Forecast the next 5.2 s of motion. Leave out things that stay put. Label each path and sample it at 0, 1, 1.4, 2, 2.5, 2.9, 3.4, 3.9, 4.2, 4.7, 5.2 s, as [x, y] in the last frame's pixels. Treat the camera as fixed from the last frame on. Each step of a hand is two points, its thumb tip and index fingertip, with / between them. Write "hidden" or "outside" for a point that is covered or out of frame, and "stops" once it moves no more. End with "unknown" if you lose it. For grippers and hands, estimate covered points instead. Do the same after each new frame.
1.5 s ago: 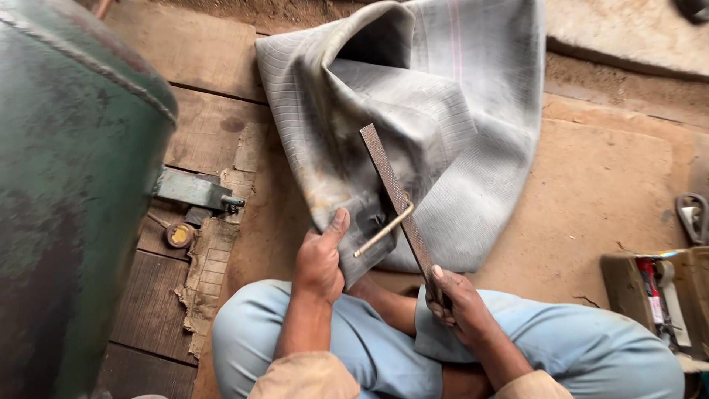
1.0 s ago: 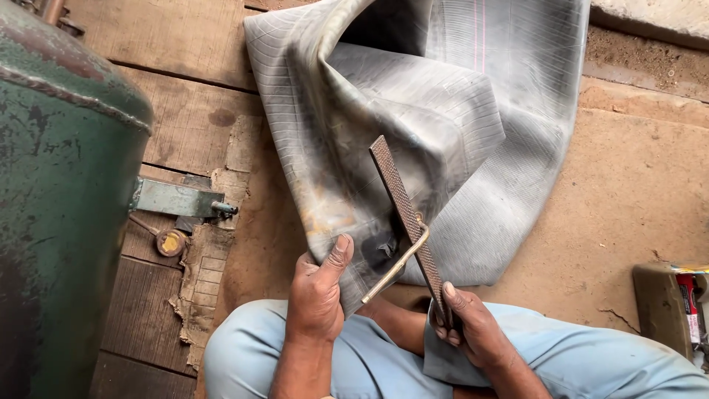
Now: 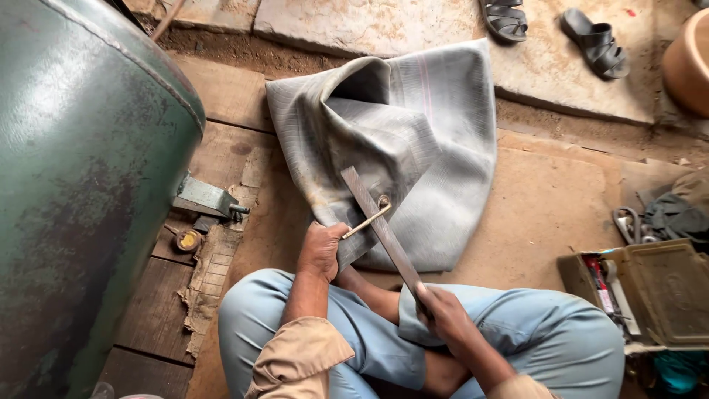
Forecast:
flat metal rasp file: [384, 234] [379, 244] [372, 214] [372, 213] [349, 175] [370, 224] [391, 257] [384, 228] [365, 193] [409, 264] [455, 256]
grey rubber inner tube: [388, 150] [376, 144] [372, 148] [373, 150] [379, 150] [379, 145] [377, 149] [377, 150] [382, 147] [383, 146] [381, 141]
left hand: [348, 227]/[350, 217] [347, 225]/[345, 224] [346, 226]/[345, 223] [345, 227]/[344, 220] [346, 227]/[347, 224] [348, 226]/[348, 231] [350, 227]/[349, 233] [348, 226]/[351, 229] [353, 227]/[355, 232] [339, 221]/[335, 211] [329, 216]/[325, 205]
right hand: [422, 285]/[423, 312] [407, 298]/[411, 325] [404, 271]/[407, 296] [404, 265]/[405, 292] [377, 232]/[376, 252] [398, 279]/[399, 305] [419, 305]/[419, 331] [417, 279]/[423, 307] [394, 249]/[397, 273] [447, 319]/[448, 343] [477, 318]/[478, 341]

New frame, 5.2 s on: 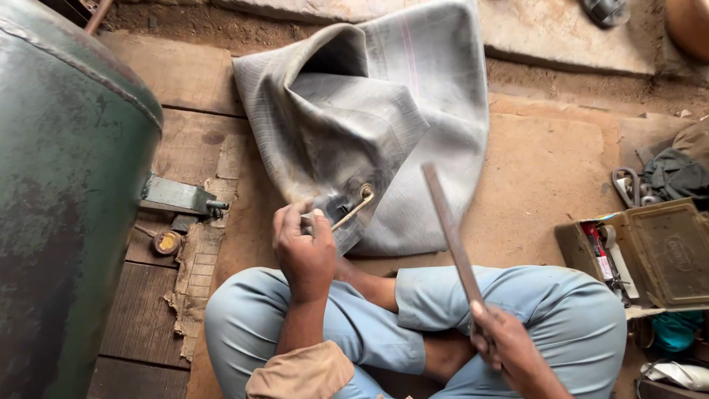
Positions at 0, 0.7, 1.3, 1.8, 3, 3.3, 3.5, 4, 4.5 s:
flat metal rasp file: [453, 242] [448, 209] [441, 215] [432, 228] [353, 200] [343, 185] [396, 238] [368, 213] [330, 170]
grey rubber inner tube: [369, 124] [379, 114] [374, 118] [375, 126] [360, 135] [362, 136] [359, 134] [360, 133] [365, 140]
left hand: [315, 212]/[310, 199] [345, 216]/[359, 207] [349, 212]/[354, 203] [337, 217]/[358, 214] [322, 210]/[347, 226] [323, 214]/[343, 223] [337, 223]/[338, 230] [338, 224]/[343, 226] [346, 232]/[355, 218]
right hand: [477, 307]/[477, 329] [475, 270]/[469, 293] [471, 276]/[466, 300] [470, 287]/[465, 313] [393, 246]/[401, 269] [394, 227]/[406, 252] [445, 276]/[452, 301] [422, 255]/[433, 277] [377, 215]/[383, 238]

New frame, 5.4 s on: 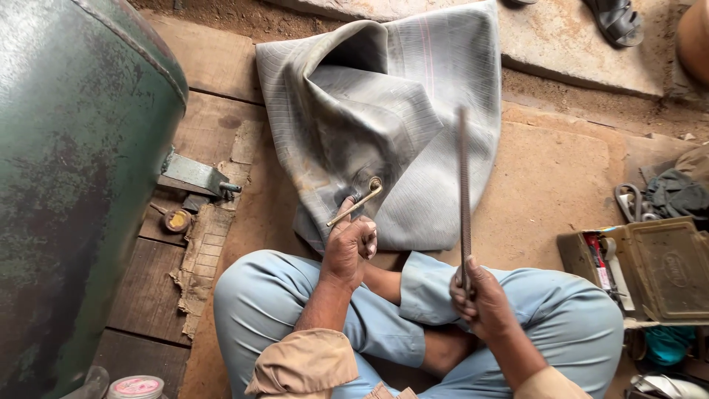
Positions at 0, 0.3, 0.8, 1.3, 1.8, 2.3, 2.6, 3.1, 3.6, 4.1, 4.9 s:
flat metal rasp file: [464, 199] [447, 202] [454, 206] [456, 201] [430, 230] [447, 216] [443, 210] [452, 231] stops
grey rubber inner tube: [382, 122] [379, 118] [381, 119] [381, 119] [397, 134] [390, 127] [388, 124] [389, 119] [391, 115] stops
left hand: [368, 224]/[355, 196] [381, 226]/[350, 195] [421, 242]/[415, 219] [419, 247]/[416, 226] [313, 202]/[301, 198] [340, 204]/[333, 201] [348, 197]/[349, 195] [351, 192]/[354, 193] [345, 182]/[349, 182] [343, 183]/[347, 183] [354, 190]/[352, 189]
right hand: [476, 259]/[462, 282] [442, 252]/[450, 279] [444, 250]/[453, 272] [446, 255]/[455, 275] [436, 275]/[435, 260] [471, 257]/[484, 255] [431, 226]/[427, 219] [378, 223]/[372, 198] [370, 227]/[363, 198] [368, 224]/[366, 194] [368, 222]/[365, 193]

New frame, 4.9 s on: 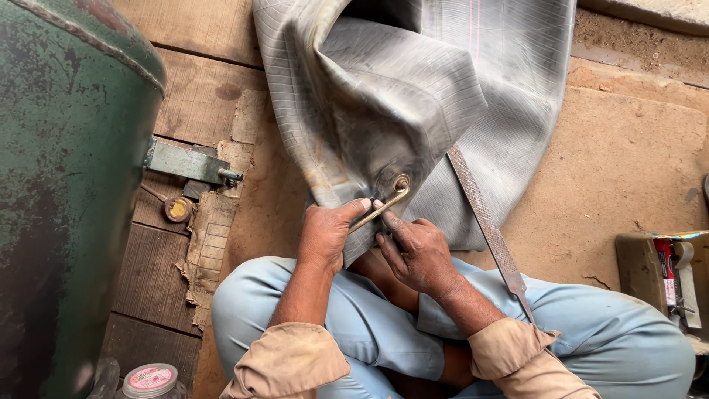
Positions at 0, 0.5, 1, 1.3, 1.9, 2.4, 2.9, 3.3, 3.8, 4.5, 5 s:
flat metal rasp file: [489, 226] [489, 226] [489, 226] [489, 226] [475, 223] [470, 217] [565, 185] [577, 211] [547, 203] [543, 198] [538, 199]
grey rubber inner tube: [413, 100] [415, 104] [425, 138] [422, 144] [431, 150] [427, 135] [422, 130] [420, 133] [449, 162] [454, 162] [459, 168]
left hand: [365, 202]/[365, 196] [355, 194]/[360, 189] [352, 207]/[361, 205] [352, 213]/[360, 207] [353, 213]/[362, 209] [342, 202]/[346, 196] [319, 193]/[300, 187] [315, 192]/[296, 187] [307, 193]/[279, 152] [335, 216]/[328, 214] [348, 223]/[342, 228]
right hand: [381, 238]/[378, 205] [379, 241]/[378, 212] [379, 264]/[381, 232] [410, 278]/[417, 245] [484, 269]/[494, 251] [481, 273]/[494, 243] [533, 238]/[547, 223] [555, 226]/[552, 229] [539, 221]/[529, 222] [538, 224]/[524, 225] [534, 222]/[521, 224]

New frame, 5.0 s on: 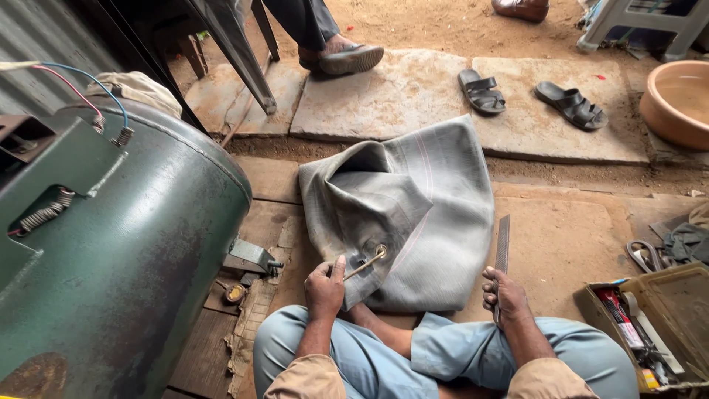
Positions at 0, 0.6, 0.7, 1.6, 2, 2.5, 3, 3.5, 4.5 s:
flat metal rasp file: [501, 262] [500, 260] [499, 259] [496, 254] [492, 251] [493, 246] [504, 259] [491, 246] [482, 257]
grey rubber inner tube: [401, 211] [395, 210] [393, 206] [388, 207] [388, 207] [392, 197] [405, 209] [391, 199] [396, 202]
left hand: [342, 257]/[340, 268] [334, 259]/[343, 267] [329, 260]/[345, 265] [352, 265]/[359, 269] [248, 214]/[239, 193] [349, 250]/[351, 265] [348, 251]/[371, 265] [331, 247]/[368, 254] [357, 254]/[377, 262]
right hand: [490, 269]/[485, 275] [491, 270]/[485, 276] [490, 267]/[484, 273] [486, 268]/[479, 273] [480, 265]/[475, 270] [481, 259]/[476, 264] [494, 274]/[488, 277] [482, 261]/[477, 267] [475, 285]/[471, 278]

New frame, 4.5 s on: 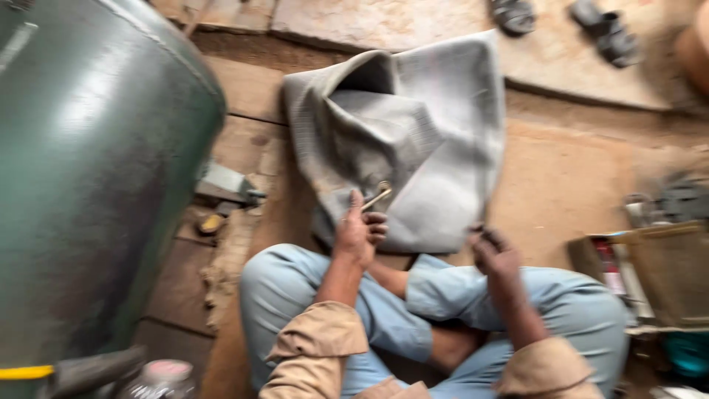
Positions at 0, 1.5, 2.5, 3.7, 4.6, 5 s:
flat metal rasp file: [485, 211] [396, 225] [335, 155] [338, 160] [380, 201] [348, 170]
grey rubber inner tube: [399, 142] [364, 139] [361, 133] [358, 132] [361, 135] [379, 139]
left hand: [349, 197]/[368, 207] [338, 190]/[356, 196] [329, 189]/[349, 199] [327, 185]/[344, 188] [324, 190]/[345, 194] [334, 189]/[352, 191]
right hand: [474, 239]/[469, 231] [424, 272]/[427, 245] [378, 195]/[382, 213] [378, 203]/[388, 225] [421, 238]/[429, 258] [382, 209]/[388, 228]

